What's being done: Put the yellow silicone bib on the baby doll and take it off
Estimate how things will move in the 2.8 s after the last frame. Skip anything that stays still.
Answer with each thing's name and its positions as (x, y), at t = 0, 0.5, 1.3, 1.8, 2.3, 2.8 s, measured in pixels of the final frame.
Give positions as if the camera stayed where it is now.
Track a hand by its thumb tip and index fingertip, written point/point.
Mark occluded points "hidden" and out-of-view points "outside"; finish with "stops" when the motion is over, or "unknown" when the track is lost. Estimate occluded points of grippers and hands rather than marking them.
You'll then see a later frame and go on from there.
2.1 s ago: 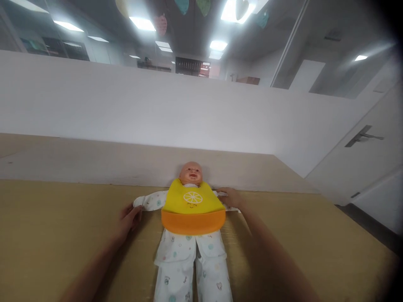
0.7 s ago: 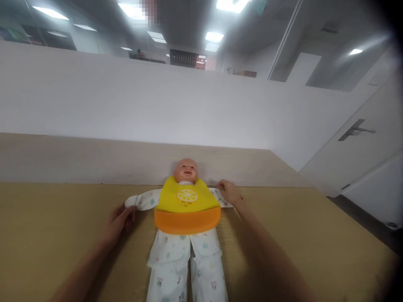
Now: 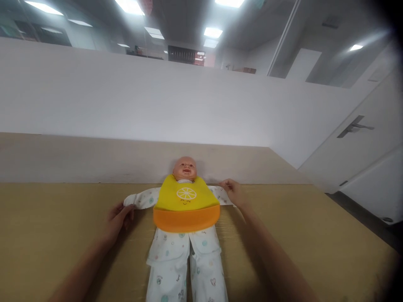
right hand: (222, 182)/(221, 186) (233, 184)/(230, 188) (235, 188)/(236, 190) (233, 188)/(235, 187) (235, 191)/(235, 192) (239, 189)/(240, 189)

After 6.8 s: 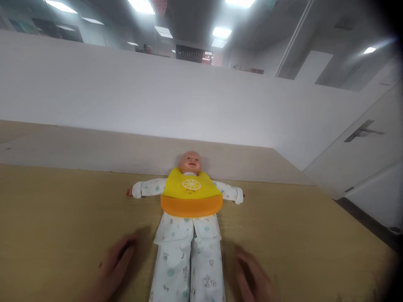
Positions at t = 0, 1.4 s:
left hand: (131, 245)/(137, 240) (154, 200)/(154, 206)

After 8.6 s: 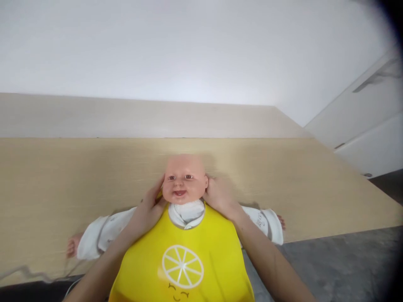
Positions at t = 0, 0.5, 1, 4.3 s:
baby doll in white patterned pajamas: (184, 264) (184, 265) (184, 264) (192, 278)
yellow silicone bib with orange pocket: (183, 270) (184, 270) (185, 268) (308, 191)
left hand: (170, 192)/(170, 173) (171, 193)/(170, 176) (170, 194)/(174, 182) (159, 241)/(169, 234)
right hand: (203, 186)/(201, 186) (203, 187)/(201, 190) (205, 188)/(203, 191) (211, 166)/(189, 179)

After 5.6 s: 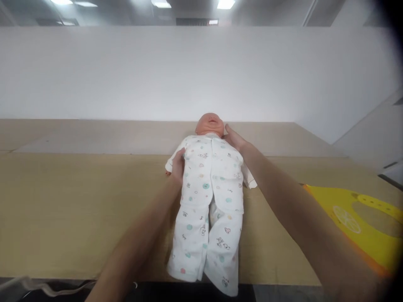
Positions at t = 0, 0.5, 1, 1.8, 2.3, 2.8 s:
baby doll in white patterned pajamas: (211, 185) (209, 183) (206, 182) (208, 183) (202, 180) (204, 179)
right hand: (226, 123)/(210, 137) (216, 127)/(204, 141) (214, 130)/(201, 141) (215, 135)/(210, 146) (198, 246)/(198, 245) (240, 263)/(224, 251)

